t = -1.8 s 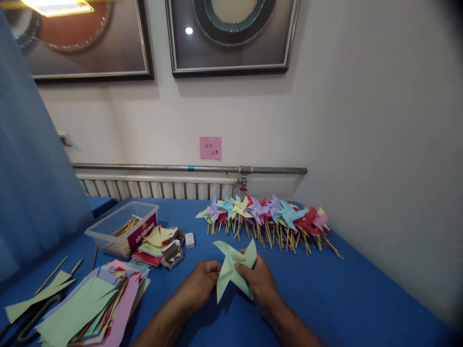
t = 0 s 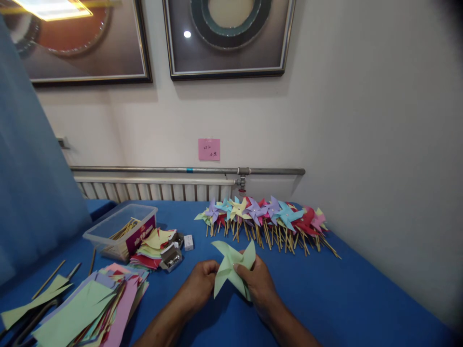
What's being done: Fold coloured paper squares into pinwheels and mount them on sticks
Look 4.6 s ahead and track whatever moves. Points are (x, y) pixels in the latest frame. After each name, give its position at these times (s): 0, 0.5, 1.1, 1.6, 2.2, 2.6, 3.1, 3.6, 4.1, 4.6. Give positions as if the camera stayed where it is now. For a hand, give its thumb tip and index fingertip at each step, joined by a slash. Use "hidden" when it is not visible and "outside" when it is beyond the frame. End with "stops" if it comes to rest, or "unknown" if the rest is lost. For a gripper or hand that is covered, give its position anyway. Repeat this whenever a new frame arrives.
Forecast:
left hand: (228, 273)/(225, 279) (230, 272)/(226, 278) (230, 273)/(226, 279) (229, 273)/(225, 279) (229, 272)/(227, 280) (229, 272)/(227, 280) (230, 272)/(228, 279) (229, 273)/(228, 279) (221, 277)/(221, 280) (222, 285)/(223, 290)

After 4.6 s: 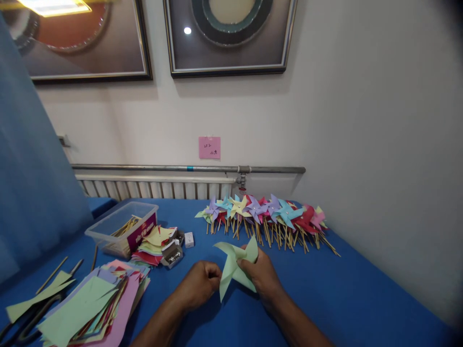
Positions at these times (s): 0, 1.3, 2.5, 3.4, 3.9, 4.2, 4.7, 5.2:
light green paper pinwheel on a stick: (237, 262) (222, 233) (219, 237) (224, 232) (219, 234) (226, 229) (225, 230) (214, 232)
left hand: (222, 281)/(223, 286) (217, 252)/(217, 259) (213, 249)/(214, 239) (196, 239)/(197, 240) (196, 237)/(195, 240) (209, 250)/(212, 247) (214, 257)/(215, 242) (199, 242)/(200, 232)
right hand: (239, 259)/(240, 250) (218, 272)/(220, 280) (217, 275)/(222, 285) (219, 268)/(222, 280) (218, 273)/(219, 280) (221, 265)/(221, 273) (223, 264)/(224, 277) (221, 267)/(220, 275)

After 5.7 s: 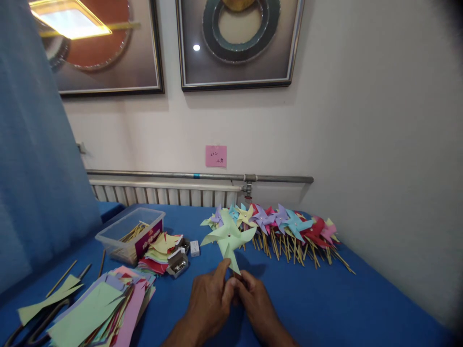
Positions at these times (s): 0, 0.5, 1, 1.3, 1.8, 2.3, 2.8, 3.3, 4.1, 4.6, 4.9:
left hand: (230, 279)/(232, 261) (211, 257)/(209, 245) (234, 285)/(234, 258) (219, 264)/(217, 247) (220, 266)/(220, 252) (236, 287)/(237, 257) (226, 274)/(225, 256) (239, 292)/(241, 266) (226, 274)/(225, 259) (226, 274)/(229, 268) (223, 269)/(227, 268)

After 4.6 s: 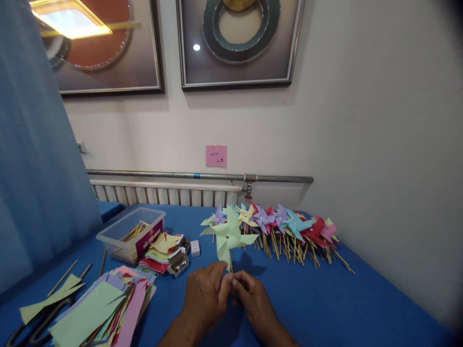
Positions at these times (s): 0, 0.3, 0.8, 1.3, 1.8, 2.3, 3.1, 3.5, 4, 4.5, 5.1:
light green paper pinwheel on a stick: (227, 239) (231, 239) (228, 234) (239, 232) (245, 230) (240, 231) (249, 227) (249, 229) (235, 235) (235, 233) (272, 221)
left hand: (226, 273)/(229, 268) (222, 269)/(227, 267) (215, 260)/(218, 272) (218, 266)/(219, 279) (223, 278)/(223, 289) (223, 279)/(223, 291) (224, 282)/(225, 288) (226, 283)/(225, 291) (228, 287)/(228, 297) stops
right hand: (231, 276)/(230, 287) (232, 275)/(231, 283) (232, 275)/(233, 283) (238, 268)/(235, 273) (248, 265)/(248, 268) (250, 266)/(249, 270) (250, 262)/(249, 267) (252, 262)/(250, 266) (247, 268)/(244, 274) (247, 268)/(245, 274) (285, 252)/(280, 256)

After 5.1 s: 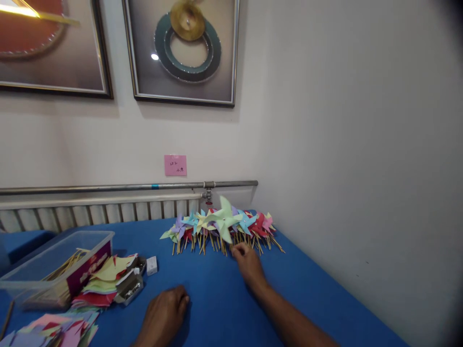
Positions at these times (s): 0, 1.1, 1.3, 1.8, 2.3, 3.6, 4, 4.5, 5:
light green paper pinwheel on a stick: (224, 221) (281, 225) (280, 224) (285, 224) (266, 215) (181, 269) (179, 269) (197, 247) (193, 250)
right hand: (235, 247)/(232, 251) (287, 246)/(283, 251) (286, 246)/(283, 251) (289, 245)/(285, 249) (271, 244)/(268, 247) (207, 291)/(202, 296) (205, 290)/(202, 297) (205, 284)/(203, 291) (200, 289)/(199, 299)

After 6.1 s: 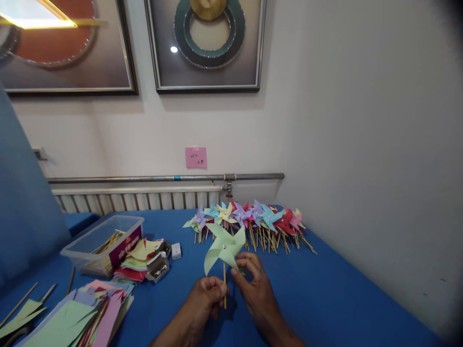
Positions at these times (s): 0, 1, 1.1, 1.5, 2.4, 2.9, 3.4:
light green paper pinwheel on a stick: (224, 249) (225, 250) (224, 250) (223, 249) (212, 244) (213, 244) (298, 210)
left hand: (230, 282)/(224, 295) (230, 284)/(227, 295) (230, 283)/(227, 293) (228, 282)/(225, 292) (221, 273)/(222, 282) (225, 273)/(223, 286) (230, 287)/(223, 295)
right hand: (234, 267)/(232, 269) (235, 263)/(232, 272) (236, 262)/(232, 271) (234, 266)/(233, 266) (231, 275)/(231, 287) (222, 285)/(221, 293) (299, 238)/(295, 241)

